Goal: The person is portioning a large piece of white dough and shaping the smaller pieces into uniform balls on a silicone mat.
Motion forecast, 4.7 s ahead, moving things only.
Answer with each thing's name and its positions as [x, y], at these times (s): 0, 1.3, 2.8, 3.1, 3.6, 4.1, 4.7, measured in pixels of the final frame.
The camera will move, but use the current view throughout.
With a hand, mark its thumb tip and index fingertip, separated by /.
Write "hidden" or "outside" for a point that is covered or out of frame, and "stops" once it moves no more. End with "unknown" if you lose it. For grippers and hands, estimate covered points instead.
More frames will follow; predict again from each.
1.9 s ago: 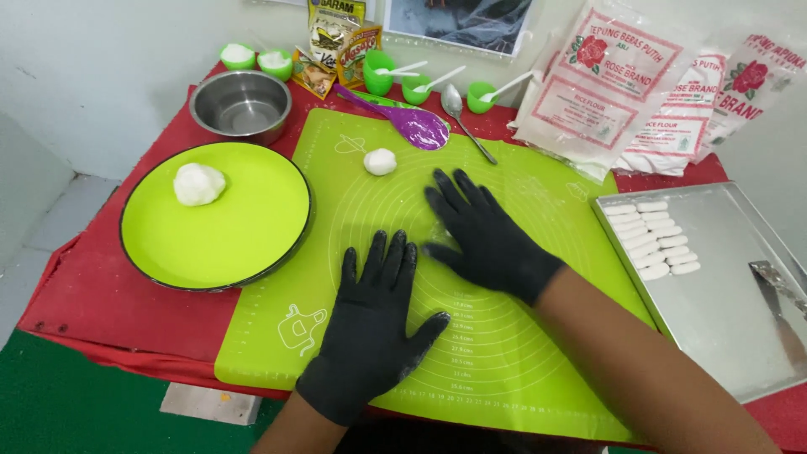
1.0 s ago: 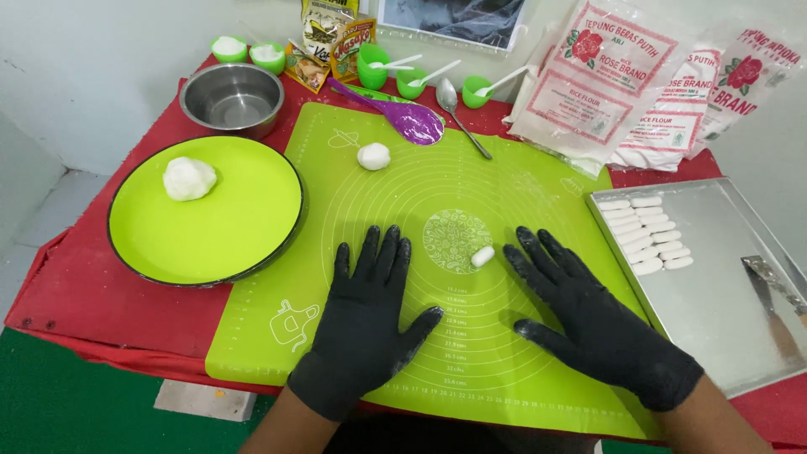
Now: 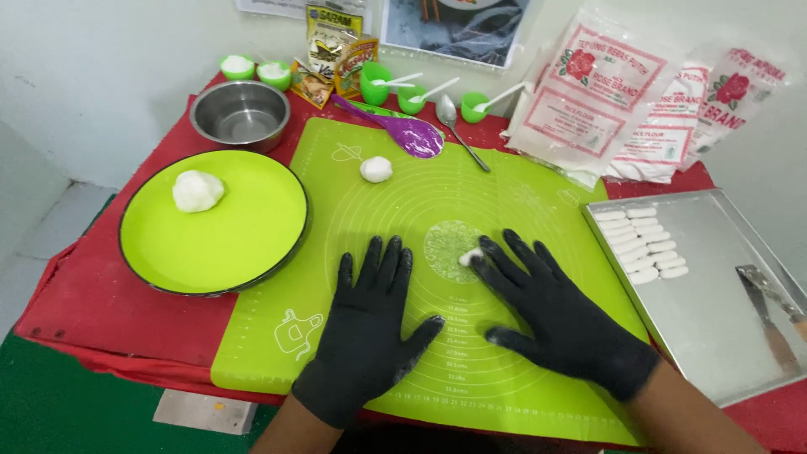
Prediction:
small white dough log: [470, 257] [476, 270] [458, 254] [465, 259] [479, 268] [451, 244] [446, 242]
right hand: [482, 335]/[468, 259] [483, 333]/[480, 252] [447, 309]/[445, 231] [397, 228]/[398, 171] [494, 353]/[477, 272] [433, 271]/[435, 206] [462, 330]/[455, 252]

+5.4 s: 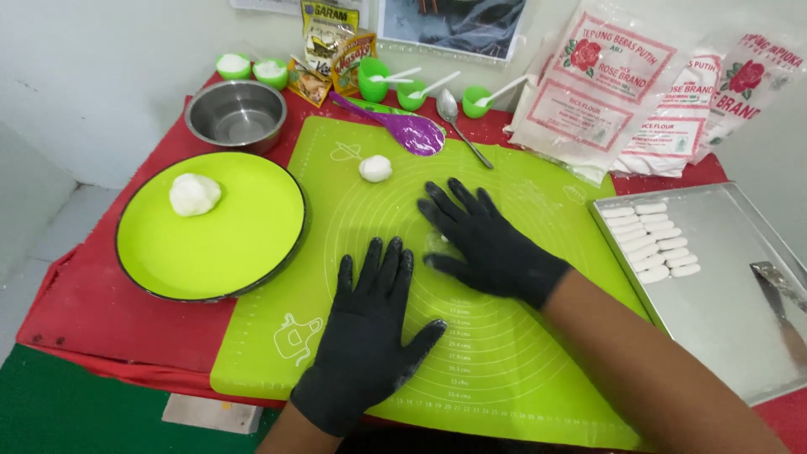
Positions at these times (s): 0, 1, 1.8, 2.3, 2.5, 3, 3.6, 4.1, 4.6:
small white dough log: [444, 238] [472, 261] [483, 267] [445, 244] [456, 253] [490, 277] [482, 271] stops
right hand: [427, 261]/[418, 201] [474, 316]/[470, 241] [507, 342]/[494, 266] [427, 275]/[419, 208] [403, 232]/[402, 175] [504, 368]/[486, 283] [413, 232]/[412, 180] [493, 336]/[482, 257] [481, 332]/[473, 255]

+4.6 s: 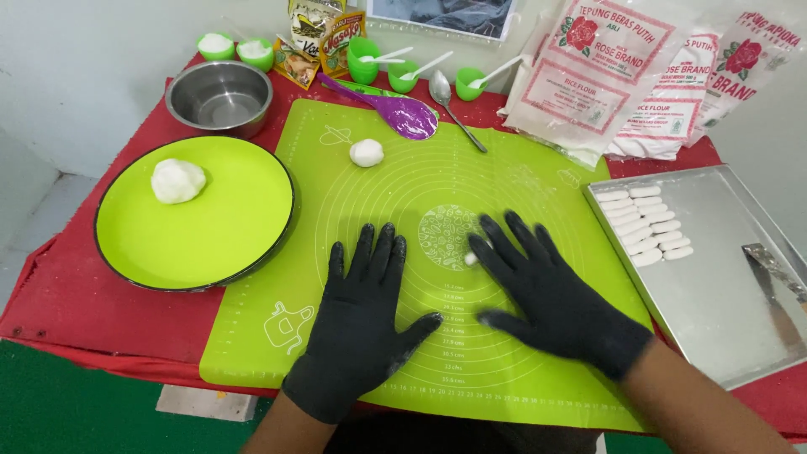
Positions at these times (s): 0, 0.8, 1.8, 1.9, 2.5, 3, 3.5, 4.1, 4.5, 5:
small white dough log: [472, 257] [487, 259] [455, 241] [471, 238] [588, 217] [724, 258] [708, 253] [675, 255] [684, 262] [678, 265]
right hand: [476, 317]/[468, 239] [516, 349]/[495, 266] [467, 248]/[439, 232] [476, 247]/[445, 239] [593, 225]/[587, 182] [724, 270]/[729, 243] [717, 261]/[718, 240] [709, 262]/[711, 241] [686, 271]/[683, 249] [683, 272]/[682, 259]

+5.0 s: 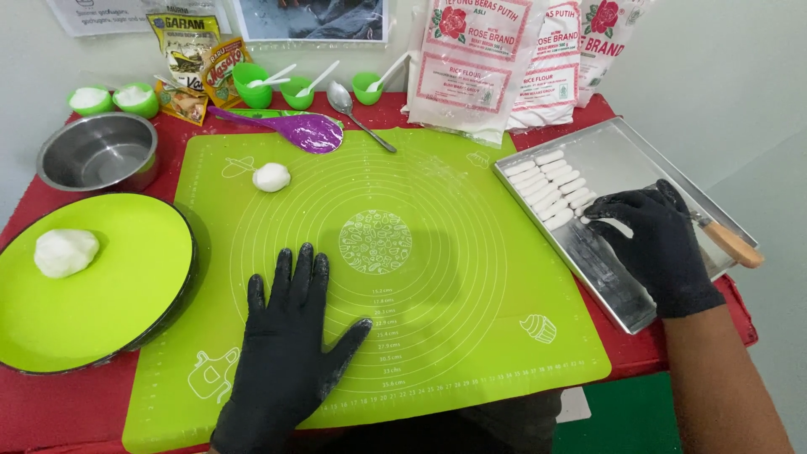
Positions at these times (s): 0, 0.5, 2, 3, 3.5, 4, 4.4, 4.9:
white dough ball: [271, 177] [271, 177] [267, 182] [391, 255] [406, 241] [447, 285] [399, 234] [433, 203]
left hand: [364, 326]/[322, 259] [363, 327]/[322, 260] [366, 321]/[306, 260] [372, 316]/[294, 255] [375, 319]/[298, 254] [373, 320]/[297, 253] [372, 320]/[297, 254] [363, 312]/[296, 246]
right hand: [594, 223]/[591, 212] [627, 204]/[625, 190] [265, 216]/[238, 188] [373, 278]/[355, 255] [391, 265]/[375, 235] [431, 307]/[414, 285] [385, 247]/[372, 230] [430, 201]/[409, 175]

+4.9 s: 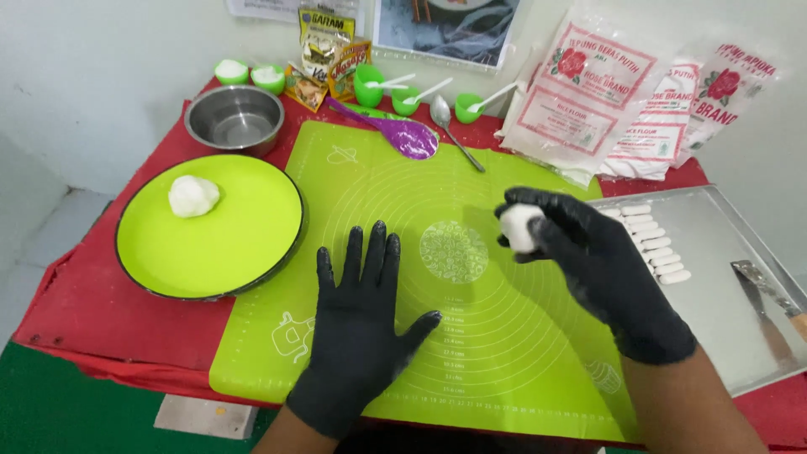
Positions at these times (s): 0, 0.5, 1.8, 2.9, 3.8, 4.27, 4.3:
white dough ball: [521, 227] [452, 191] [459, 196] [456, 191] [451, 201] [443, 199] [443, 199]
left hand: [438, 314]/[394, 237] [490, 201]/[463, 153] [462, 203]/[456, 176] [464, 208]/[457, 171] [462, 203]/[456, 196] stops
right hand: [537, 225]/[514, 196] [453, 224]/[459, 187] [463, 214]/[472, 183] [467, 208]/[470, 184] [461, 215]/[463, 191] [462, 216]/[460, 199] [462, 216]/[460, 200]

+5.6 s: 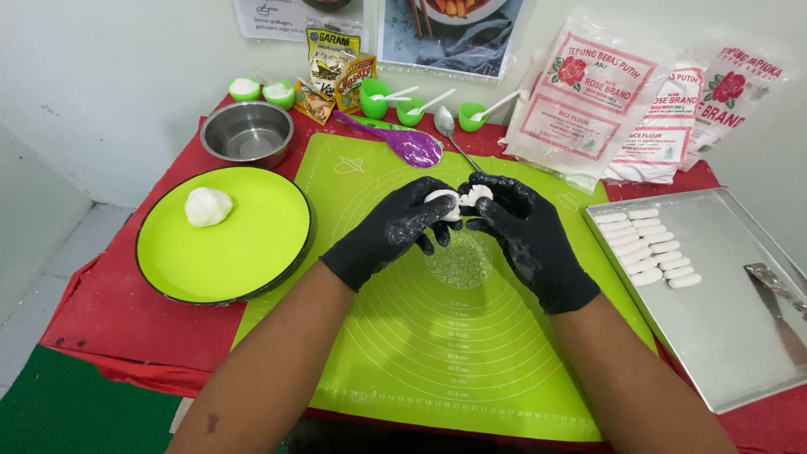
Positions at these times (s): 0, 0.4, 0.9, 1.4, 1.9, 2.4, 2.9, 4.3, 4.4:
white dough ball: [443, 204] [442, 205] [428, 184] [380, 182] [370, 182] [360, 182] stops
small white dough lump: [478, 195] [469, 204] [485, 188] [495, 185] [469, 209] [459, 207] [435, 282] hidden hidden
left hand: [455, 198]/[456, 200] [452, 198]/[454, 201] [444, 186]/[443, 171] [376, 193]/[379, 162] [402, 188]/[399, 143] [429, 234]/[427, 205] [407, 224]/[426, 208] [411, 210]/[416, 161] [408, 207]/[413, 161]
right hand: [477, 199]/[476, 176] [459, 215]/[470, 192] [477, 197]/[482, 172] [491, 186]/[483, 175] [463, 215]/[464, 195] [463, 212]/[455, 199] [432, 287]/[434, 285] [424, 232]/[413, 217] [422, 249]/[412, 241]

